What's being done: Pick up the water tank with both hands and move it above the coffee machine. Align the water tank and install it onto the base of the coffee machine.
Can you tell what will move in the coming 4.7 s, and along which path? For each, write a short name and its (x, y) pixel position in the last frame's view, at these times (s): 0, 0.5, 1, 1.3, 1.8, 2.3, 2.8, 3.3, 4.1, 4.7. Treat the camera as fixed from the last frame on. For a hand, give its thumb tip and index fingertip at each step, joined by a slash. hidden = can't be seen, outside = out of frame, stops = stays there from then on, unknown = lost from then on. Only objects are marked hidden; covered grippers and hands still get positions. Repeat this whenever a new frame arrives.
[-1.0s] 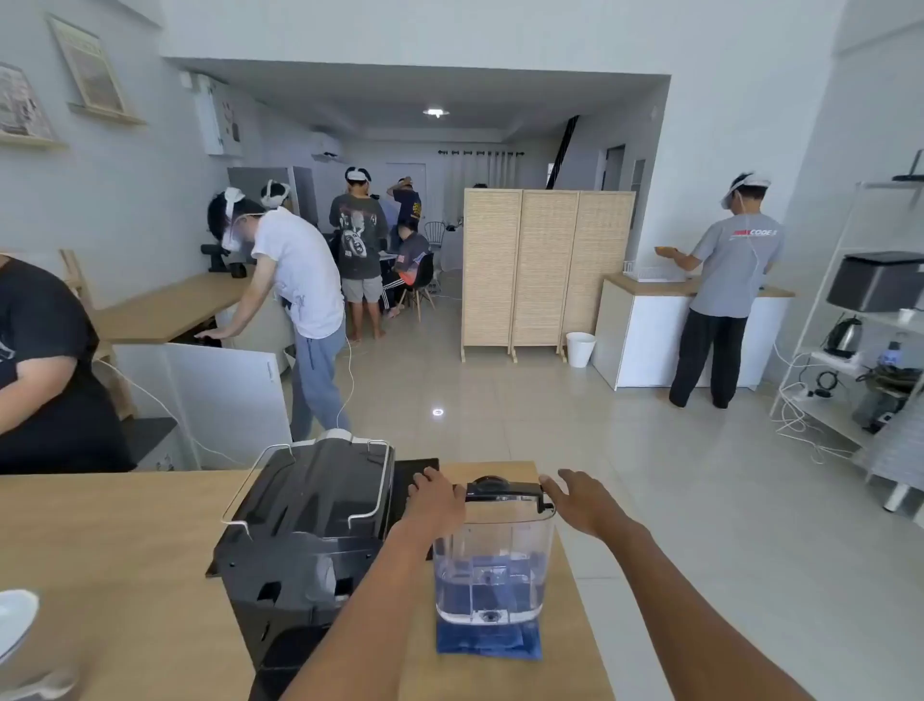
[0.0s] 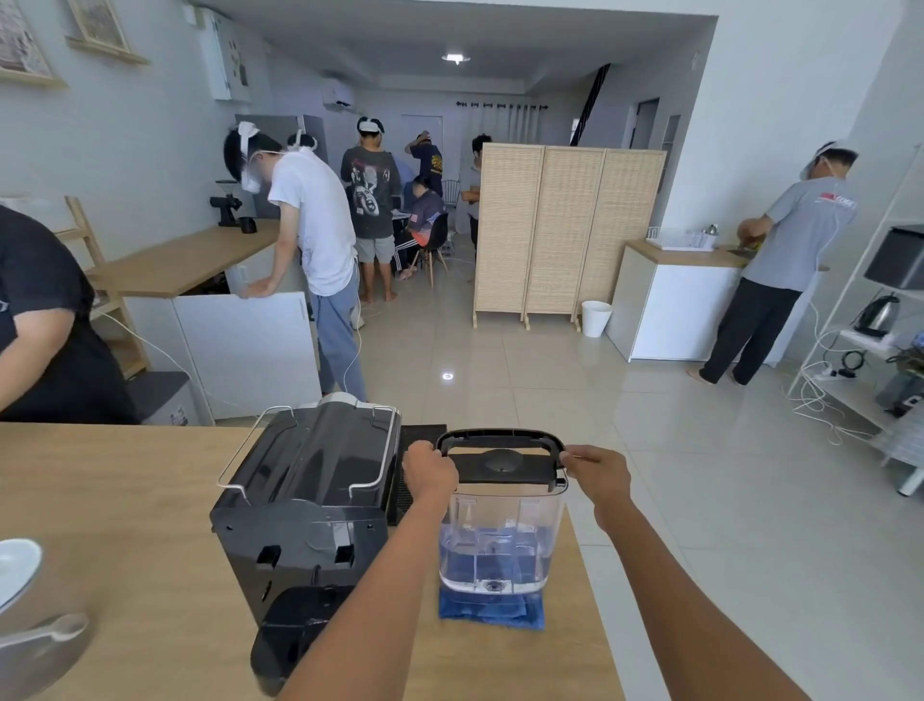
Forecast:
clear water tank with black lid: (498, 520) (498, 522) (497, 522) (500, 525) (502, 529) (502, 526) (499, 520) (499, 521) (515, 508) (498, 575)
left hand: (433, 466)/(441, 468) (426, 469)/(445, 452) (453, 450)/(452, 445) (455, 442)/(440, 465) (466, 487)/(437, 467) (481, 494)/(447, 459) (474, 538)/(453, 455) (479, 535)/(464, 453) (494, 522)/(485, 432) (469, 585)/(446, 461)
right hand: (563, 459)/(560, 453) (568, 467)/(566, 450) (563, 459)/(560, 446) (563, 454)/(562, 452) (550, 490)/(561, 472) (548, 490)/(559, 474) (537, 540)/(550, 461) (520, 533)/(534, 458) (542, 520)/(564, 440) (537, 576)/(559, 461)

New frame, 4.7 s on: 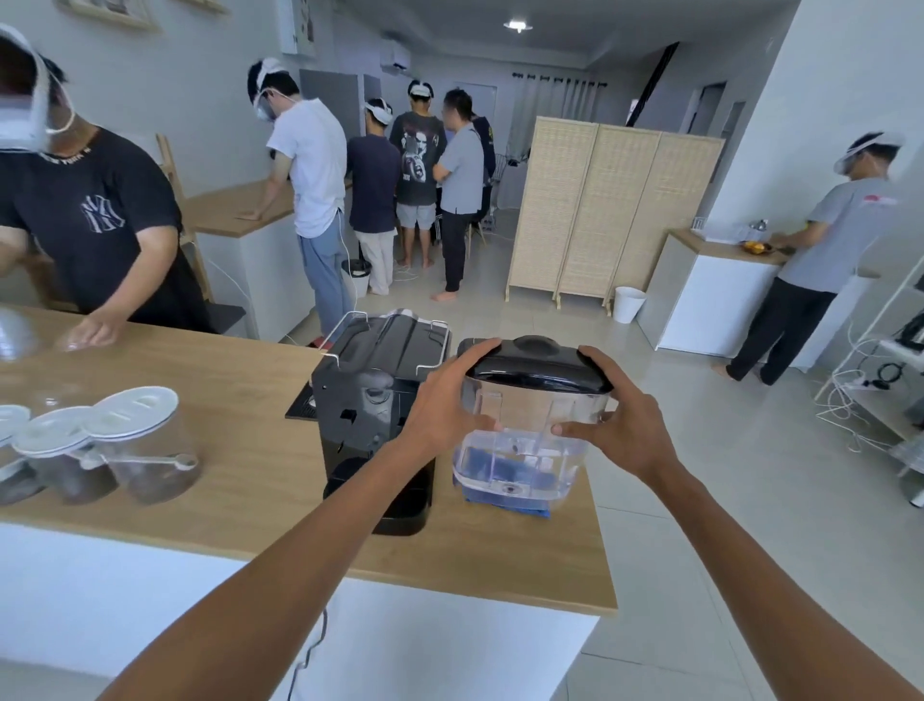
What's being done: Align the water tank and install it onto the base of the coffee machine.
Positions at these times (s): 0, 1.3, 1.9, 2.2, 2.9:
clear water tank with black lid: (527, 422) (351, 434) stops
left hand: (504, 429)/(497, 341) (336, 435)/(321, 363) (336, 432)/(320, 366) (341, 429)/(322, 362) (335, 436)/(319, 372)
right hand: (555, 431)/(581, 352) (380, 449)/(412, 376) (380, 440)/(410, 378) (381, 438)/(413, 375) (371, 436)/(417, 387)

